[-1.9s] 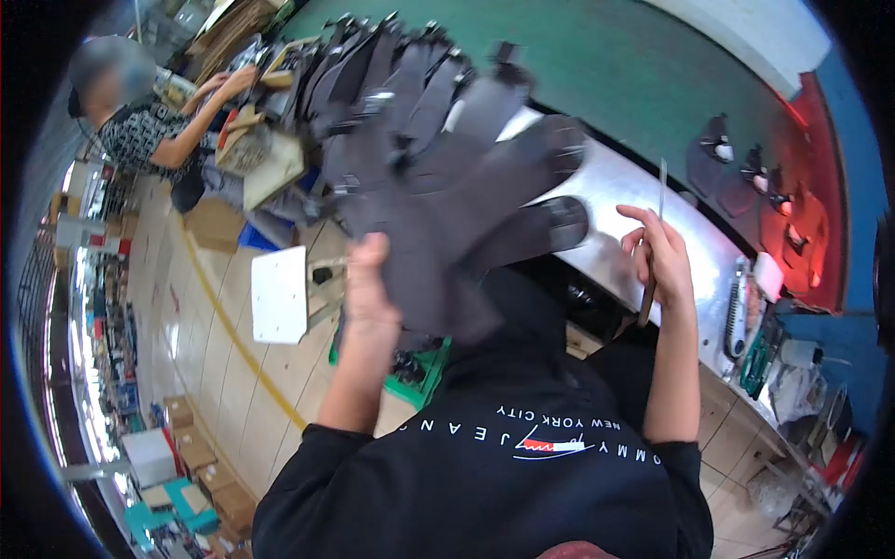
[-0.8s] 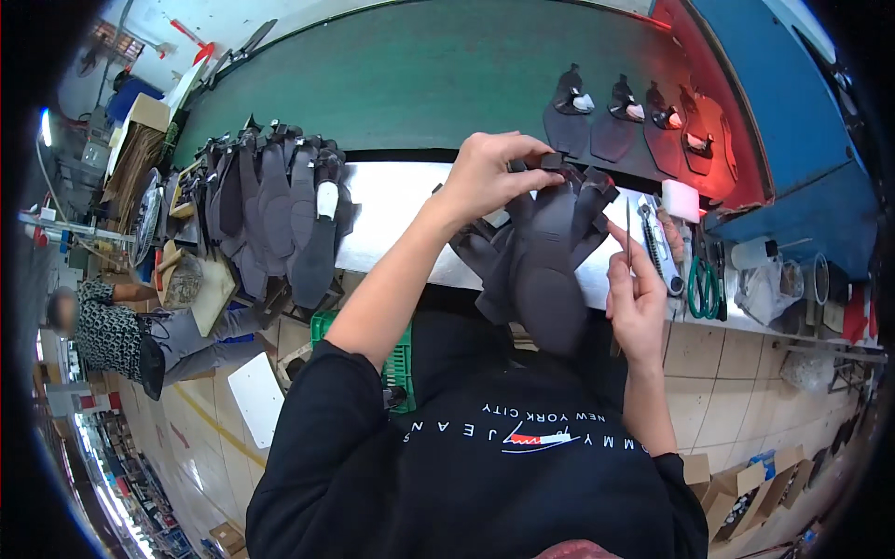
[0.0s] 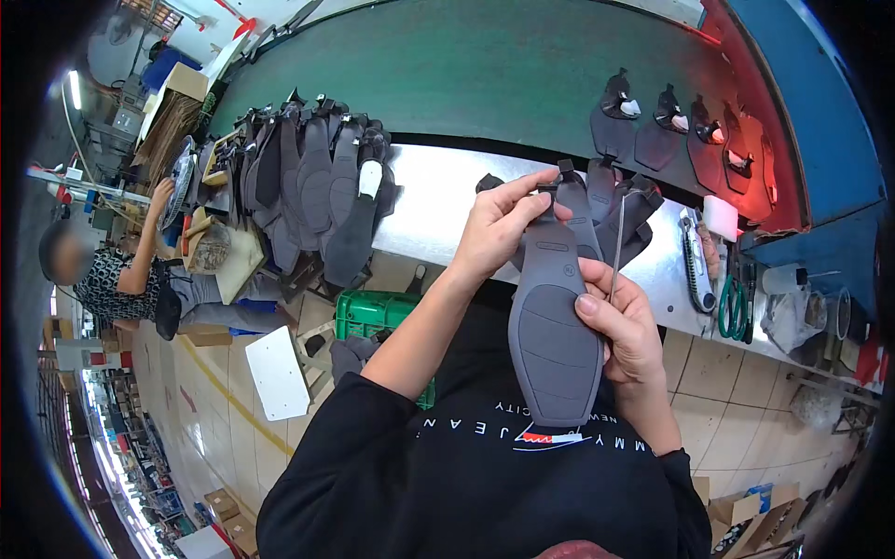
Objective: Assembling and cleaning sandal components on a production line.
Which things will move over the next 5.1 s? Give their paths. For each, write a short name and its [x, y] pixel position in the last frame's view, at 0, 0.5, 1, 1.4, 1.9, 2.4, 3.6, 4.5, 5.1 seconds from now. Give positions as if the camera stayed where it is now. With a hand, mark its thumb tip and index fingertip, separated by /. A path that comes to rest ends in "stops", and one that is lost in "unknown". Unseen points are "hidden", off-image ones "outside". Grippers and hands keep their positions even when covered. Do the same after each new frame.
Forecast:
thin metal file with wooden handle: [615, 277] [563, 226] [527, 196] [564, 166] [614, 118] [609, 157] [590, 203] [555, 231] [543, 232]
dark gray heeled sandal sole: [554, 307] [440, 264] [322, 165] [309, 159] stops
dark gray heeled sandal sole: hidden [575, 253] [570, 249] [570, 242] [532, 102] [591, 266] [542, 308] [482, 334] [525, 319]
left hand: [544, 197]/[556, 174] [448, 174]/[455, 155] [338, 115]/[343, 89] [489, 191]/[495, 161] [497, 176]/[507, 160] [562, 148]/[567, 114] [550, 178]/[572, 176] [497, 186]/[557, 217] [499, 199]/[545, 232]
right hand: [579, 296]/[564, 264] [470, 271]/[469, 236] [526, 218]/[539, 177] [537, 188]/[549, 155] [579, 85]/[595, 56] [614, 152]/[574, 156] [591, 199]/[565, 193] [574, 265]/[559, 226] [577, 269]/[549, 232]

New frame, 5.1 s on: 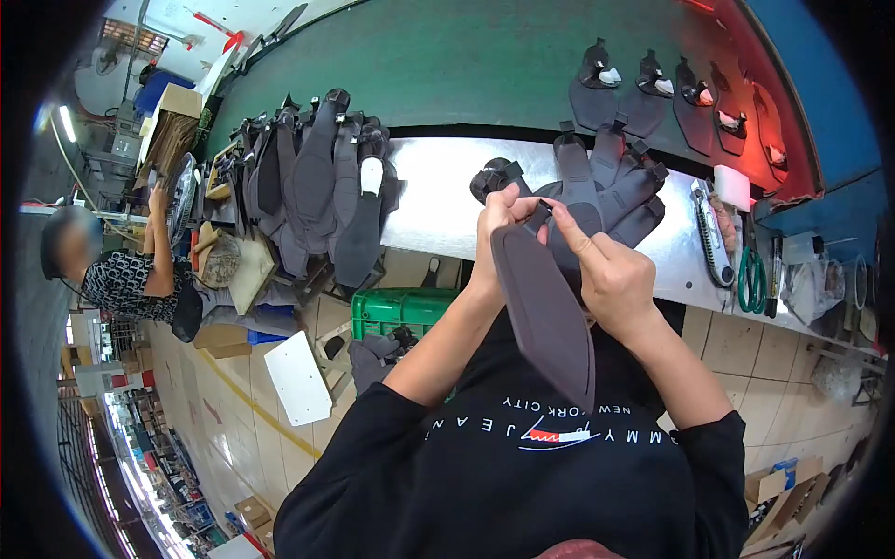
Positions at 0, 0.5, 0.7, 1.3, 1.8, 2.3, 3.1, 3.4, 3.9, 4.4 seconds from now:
thin metal file with wooden handle: [554, 212] [561, 225] [551, 219] [582, 221] [554, 183] [530, 153] [538, 192] [503, 214] [529, 220] [550, 211]
dark gray heeled sandal sole: [541, 305] [485, 329] [520, 336] [469, 334] [533, 335] [359, 181] [357, 200] [357, 200] [360, 204] [367, 226]
dark gray heeled sandal sole: [576, 196] [576, 196] [576, 196] [576, 196] [576, 196] [561, 219] [417, 176] [471, 216] [506, 218] [532, 223]
left hand: [506, 182]/[556, 213] [498, 183]/[559, 206] [501, 188]/[553, 207] [487, 190]/[544, 205] [513, 227]/[523, 212] [374, 121]/[390, 85] [323, 145]/[331, 134] [431, 170]/[437, 162] [411, 154]/[407, 132] [373, 232]/[350, 222]
right hand: [592, 249]/[559, 212] [574, 251]/[559, 214] [574, 248]/[558, 211] [553, 224]/[547, 185] [546, 186]/[526, 181] [517, 174]/[520, 151] [550, 207]/[549, 202] [491, 235]/[484, 213] [509, 236]/[510, 229] [529, 237]/[528, 229]

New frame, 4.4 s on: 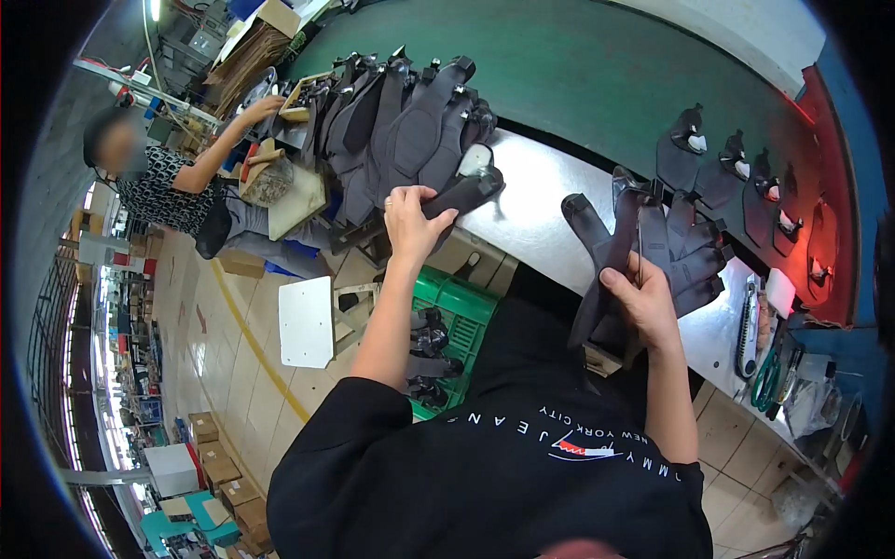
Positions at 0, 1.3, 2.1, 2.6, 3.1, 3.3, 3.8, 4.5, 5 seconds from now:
thin metal file with wooden handle: [639, 259] [639, 286] [748, 282] [719, 320] stops
silver and black utility knife: [747, 328] [747, 328] [747, 328] [744, 312] [751, 321] [652, 366] [630, 370] [630, 380] [626, 378]
dark gray heeled sandal sole: [447, 203] [407, 113] stops
dark gray heeled sandal sole: [614, 261] [592, 303] [585, 289] [573, 362] [570, 354] [579, 362] [581, 363] [570, 368] [563, 370]
left hand: [448, 211]/[430, 193] [579, 221]/[601, 207] [589, 302]/[615, 247] [561, 403]/[600, 337] [576, 377]/[599, 335] [584, 386]/[605, 342] [588, 392]/[599, 346] [575, 394]/[591, 357] [565, 394]/[586, 368]
right hand: [605, 272]/[603, 264] [602, 300]/[599, 311] [737, 272]/[742, 258] [738, 311]/[755, 297] [736, 324]/[751, 299] [645, 368]/[644, 322] [618, 377]/[616, 337] [618, 381]/[609, 342] [614, 387]/[605, 344]

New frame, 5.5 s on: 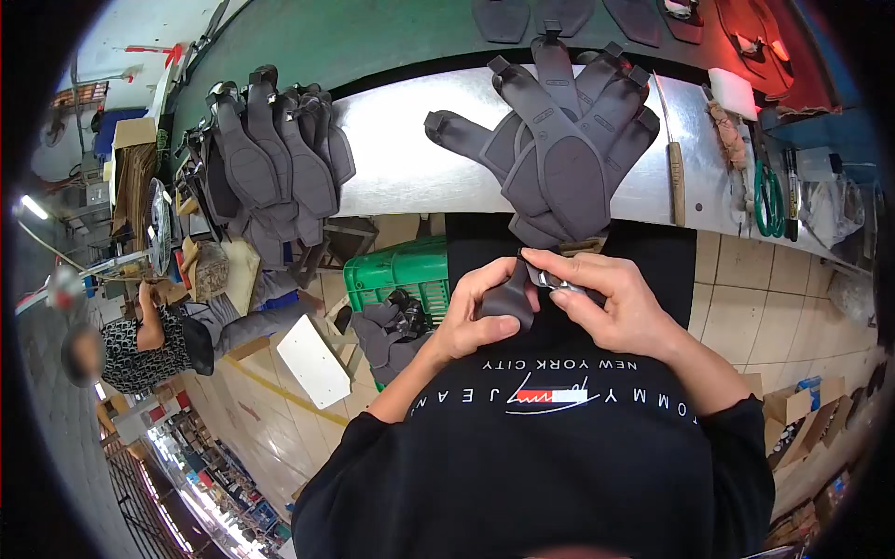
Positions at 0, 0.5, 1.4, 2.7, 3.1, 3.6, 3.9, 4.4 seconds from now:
silver and black utility knife: [571, 289] [551, 265] [696, 122] [710, 145] [710, 145] [710, 145] [701, 136] [650, 216]
dark gray heeled sandal sole: [506, 302] [508, 300] [476, 261] [226, 163] stops
dark gray heeled sandal sole: [562, 150] [562, 150] [562, 150] [537, 150] [554, 223] [518, 231] [493, 206] [477, 257]
left hand: [515, 329]/[535, 286] [501, 289]/[541, 270] [468, 251]/[479, 203] [472, 130]/[435, 89] [511, 127]/[482, 85] [534, 194]/[522, 118] [513, 171]/[486, 81] [531, 248]/[512, 201]
right hand: [563, 298]/[534, 255] [559, 278]/[540, 243] [699, 111]/[704, 84] [536, 135]/[535, 95] [551, 162]/[536, 141] [633, 147]/[628, 134] [692, 131]/[709, 111] [640, 200]/[626, 149]

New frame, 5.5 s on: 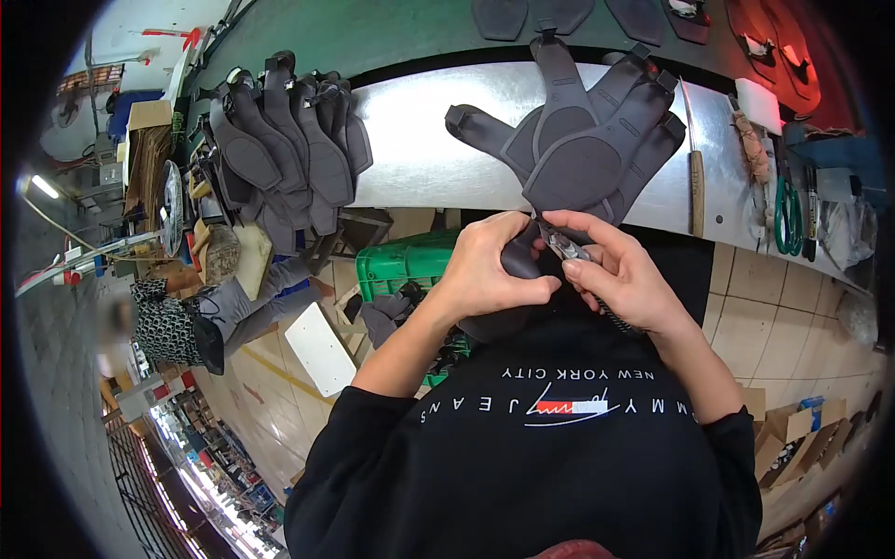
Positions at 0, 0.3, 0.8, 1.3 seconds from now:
silver and black utility knife: [587, 273] [586, 272] [582, 273] [569, 260]
left hand: [551, 286]/[528, 252] [547, 289]/[527, 258] [539, 306]/[529, 272] [551, 286]/[538, 263]
right hand: [571, 266]/[551, 222] [568, 272]/[547, 226] [571, 287]/[548, 241] [573, 276]/[553, 230]

